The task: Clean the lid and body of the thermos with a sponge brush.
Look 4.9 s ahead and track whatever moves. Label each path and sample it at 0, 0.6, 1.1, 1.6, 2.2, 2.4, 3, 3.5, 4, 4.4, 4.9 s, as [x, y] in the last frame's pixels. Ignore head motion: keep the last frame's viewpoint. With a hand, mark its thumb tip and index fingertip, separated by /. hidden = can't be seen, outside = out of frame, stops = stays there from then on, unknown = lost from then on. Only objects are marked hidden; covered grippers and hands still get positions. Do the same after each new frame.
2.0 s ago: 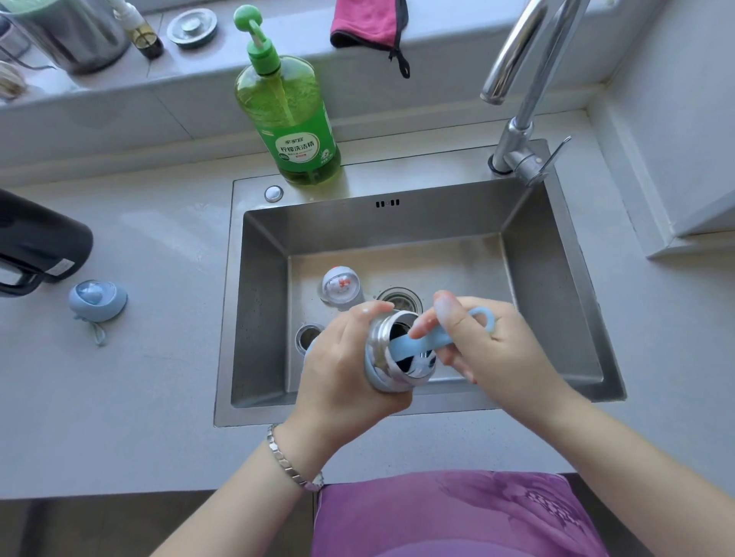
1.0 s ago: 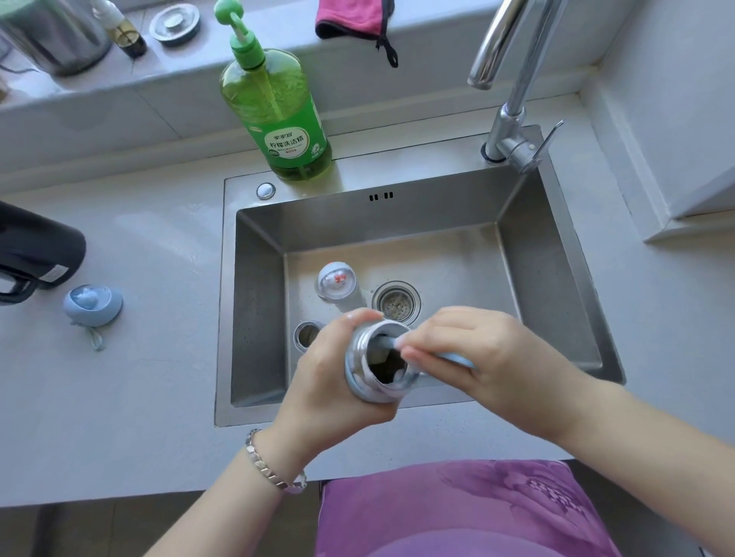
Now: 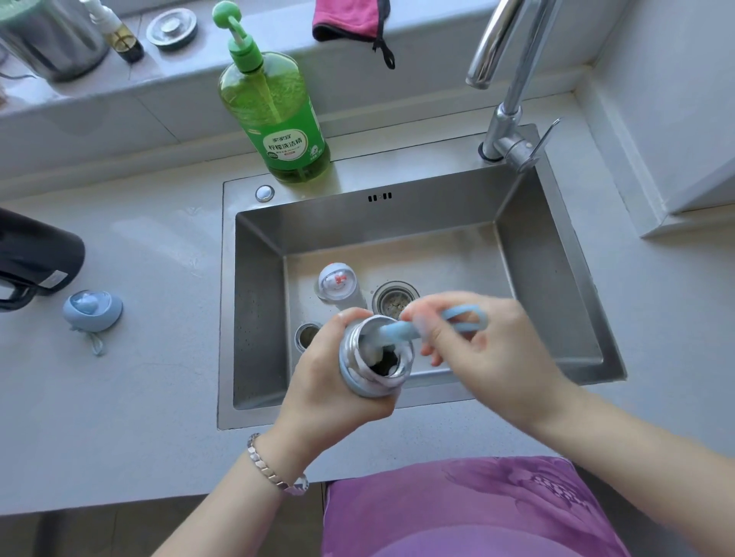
light blue steel thermos body: [372, 357] [365, 357] [360, 349] [367, 356] [370, 346] [367, 341] [360, 340] [341, 330] [364, 341] stops
yellow sponge brush with blue handle: [400, 332] [399, 357] [392, 350] [409, 322] [409, 316] [402, 313] [388, 324] [482, 285] [468, 304] [441, 295] [252, 262]
left hand: [397, 387]/[386, 322] [380, 385]/[371, 319] [370, 380]/[364, 312] [376, 390]/[370, 323] [379, 375]/[372, 308] [380, 372]/[368, 306] [379, 370]/[363, 302] [365, 353]/[337, 343] [363, 356]/[357, 354] [348, 346]/[347, 332] [125, 318]/[96, 289]
right hand: [405, 311]/[400, 327] [420, 333]/[415, 356] [409, 325]/[403, 349] [441, 289]/[434, 305] [440, 282]/[433, 301] [434, 273]/[426, 293] [417, 285]/[409, 302] [535, 256]/[524, 267] [506, 286]/[493, 293] [483, 277]/[468, 280] [291, 237]/[277, 244]

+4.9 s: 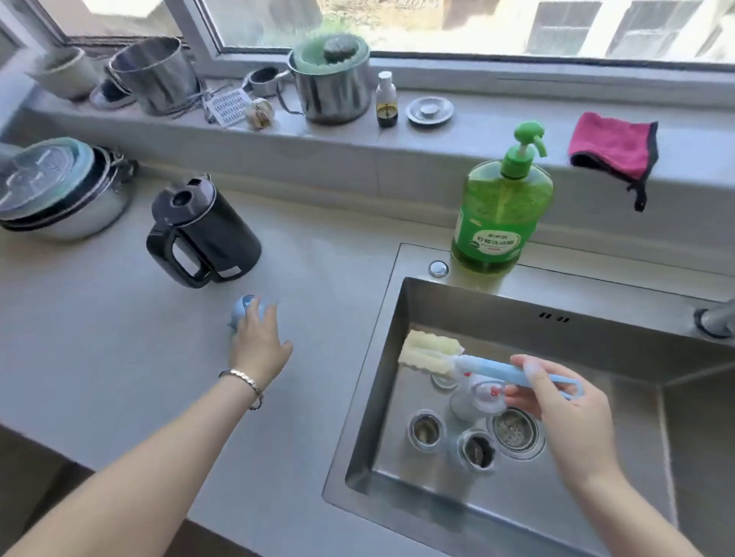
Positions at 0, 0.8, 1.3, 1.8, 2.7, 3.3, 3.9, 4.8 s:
light blue thermos lid with strap: [242, 311] [358, 364] [530, 421] [631, 435] [619, 460] [581, 464] [590, 457] [598, 452]
yellow sponge brush with blue handle: [469, 364] [465, 350] [702, 454] outside outside outside [734, 523] outside
left hand: [285, 339]/[273, 302] [376, 387]/[349, 330] [597, 486]/[549, 416] [716, 543]/[675, 446] [687, 530]/[675, 448] [641, 543]/[648, 457] [707, 542]/[640, 434] [689, 549]/[692, 453]
right hand: [524, 359]/[511, 363] [522, 358]/[514, 355] [729, 513]/[720, 492] outside outside outside outside outside

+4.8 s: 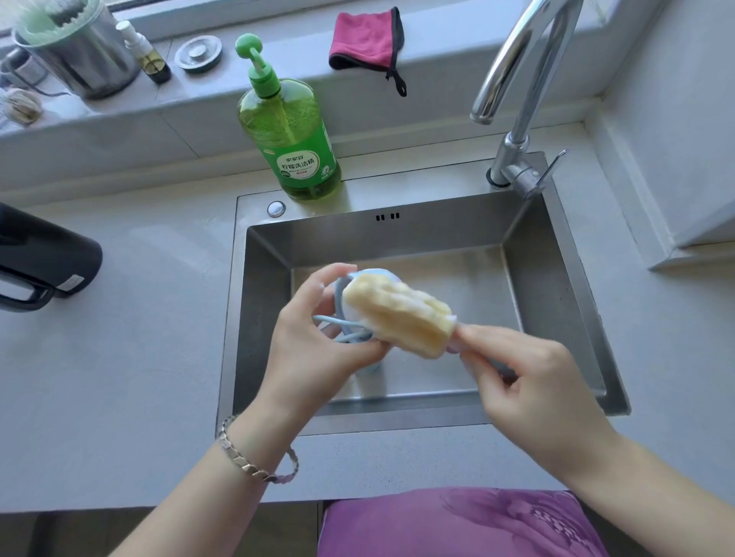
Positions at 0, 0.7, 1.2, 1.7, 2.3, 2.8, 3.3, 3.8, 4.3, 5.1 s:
light blue thermos lid with strap: [358, 306] [373, 310] [374, 312] [348, 307] [364, 335] [370, 335] [351, 332] [351, 335] [370, 340] [376, 328]
yellow sponge brush with blue handle: [431, 327] [428, 298] [454, 301] [416, 342] [422, 327] [431, 319] [418, 343] [418, 332] [451, 311] [439, 313]
left hand: [393, 343]/[369, 273] [400, 348]/[378, 272] [397, 361]/[369, 281] [392, 334]/[352, 290] [399, 368]/[371, 294] [387, 376]/[363, 300] [395, 366]/[367, 294] [399, 366]/[374, 294] [397, 377]/[374, 306] [413, 366]/[372, 296]
right hand: [469, 349]/[439, 330] [458, 323]/[431, 295] [477, 329]/[455, 302] [439, 361]/[409, 341] [441, 341]/[422, 325] [448, 333]/[426, 331] [443, 361]/[425, 351] [444, 351]/[421, 339] [445, 327]/[430, 315] [449, 314]/[439, 345]

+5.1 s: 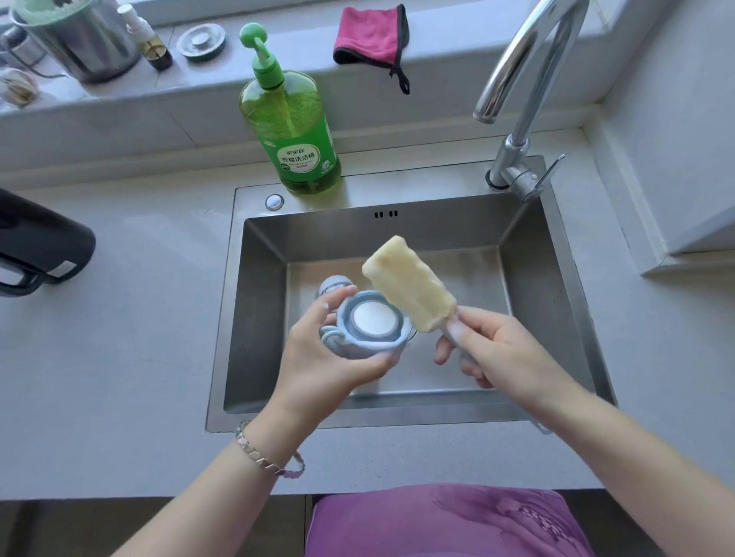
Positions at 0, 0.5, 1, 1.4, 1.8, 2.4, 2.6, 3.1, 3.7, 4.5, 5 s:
light blue thermos lid with strap: [372, 323] [355, 318] [351, 329] [354, 331] [349, 339] [344, 300] [329, 306] [344, 321] [345, 330] [329, 326] [359, 337]
yellow sponge brush with blue handle: [435, 310] [426, 305] [406, 347] [425, 324] [421, 331] [423, 355] [447, 311] [435, 344] [440, 326] [423, 346] [435, 319]
left hand: [408, 362]/[369, 291] [388, 353]/[355, 275] [389, 366]/[365, 290] [395, 373]/[369, 290] [391, 374]/[367, 293] [372, 343]/[347, 258] [361, 348]/[336, 265] [376, 359]/[352, 283] [386, 372]/[359, 300] [377, 366]/[354, 287] [399, 377]/[372, 296]
right hand: [445, 311]/[435, 341] [454, 308]/[437, 309] [434, 357]/[417, 358] [439, 338]/[419, 334] [440, 341]/[417, 295] [450, 367]/[433, 374] [470, 323]/[458, 326] [468, 352]/[438, 347] [454, 342]/[434, 328] [446, 348]/[418, 348] [447, 329]/[424, 326]

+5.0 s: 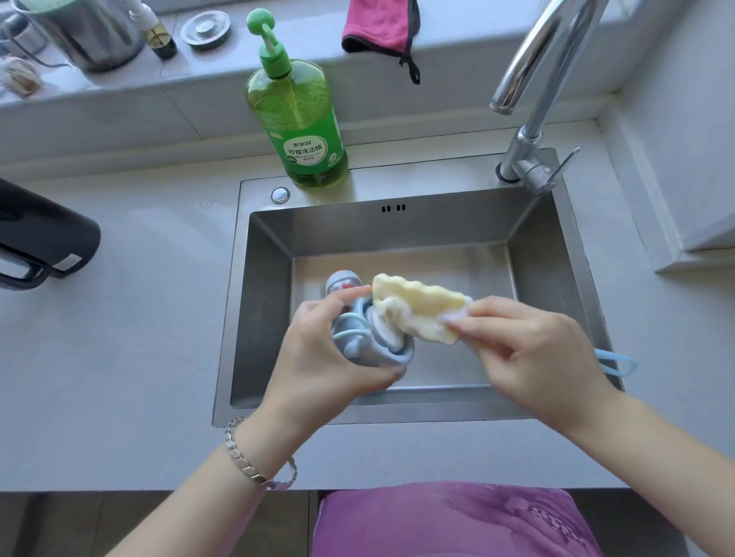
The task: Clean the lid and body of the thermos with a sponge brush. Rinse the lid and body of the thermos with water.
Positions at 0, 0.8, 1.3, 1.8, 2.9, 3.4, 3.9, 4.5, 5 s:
light blue thermos lid with strap: [372, 334] [416, 237] [430, 228] [417, 232] [345, 285] [341, 298] [344, 296] [342, 299] [338, 300]
yellow sponge brush with blue handle: [450, 316] [552, 172] [566, 168] [567, 179] [467, 242] [460, 248] [459, 259] [464, 244] [463, 255]
left hand: [413, 375]/[384, 292] [436, 263]/[417, 196] [449, 256]/[434, 194] [438, 262]/[422, 197] [368, 311]/[348, 262] [367, 324]/[344, 279] [372, 323]/[346, 274] [365, 324]/[342, 276] [361, 326]/[340, 280]
right hand: [462, 327]/[438, 323] [567, 147]/[565, 139] [589, 140]/[579, 152] [591, 153]/[580, 163] [438, 225]/[434, 208] [436, 184]/[408, 225] [436, 216]/[447, 226] [425, 220]/[428, 199] [434, 177]/[444, 211]

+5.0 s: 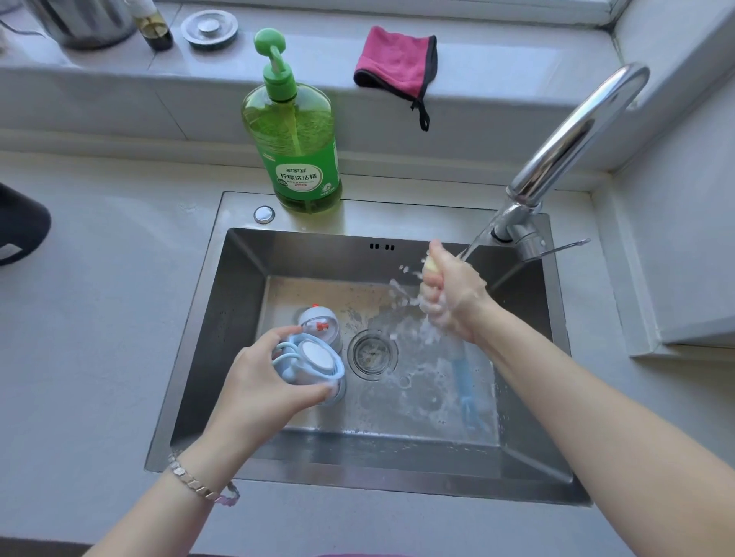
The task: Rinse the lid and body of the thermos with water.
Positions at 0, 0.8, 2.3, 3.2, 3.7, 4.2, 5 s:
light blue thermos lid with strap: [309, 361] [312, 355] [312, 361] [317, 362] [317, 371] [385, 331] hidden
yellow sponge brush with blue handle: [450, 327] [454, 315] [450, 309] [489, 268] [501, 296] [561, 326] hidden
left hand: [331, 393]/[315, 338] [334, 386]/[314, 329] [336, 395]/[314, 331] [341, 397]/[321, 335] [340, 407]/[321, 338] [407, 377]/[397, 291] unknown
right hand: [430, 238]/[437, 279] [424, 262]/[416, 253] [438, 232]/[403, 252] [518, 232]/[495, 234] [479, 306]/[491, 279] [573, 341]/[535, 321] unknown

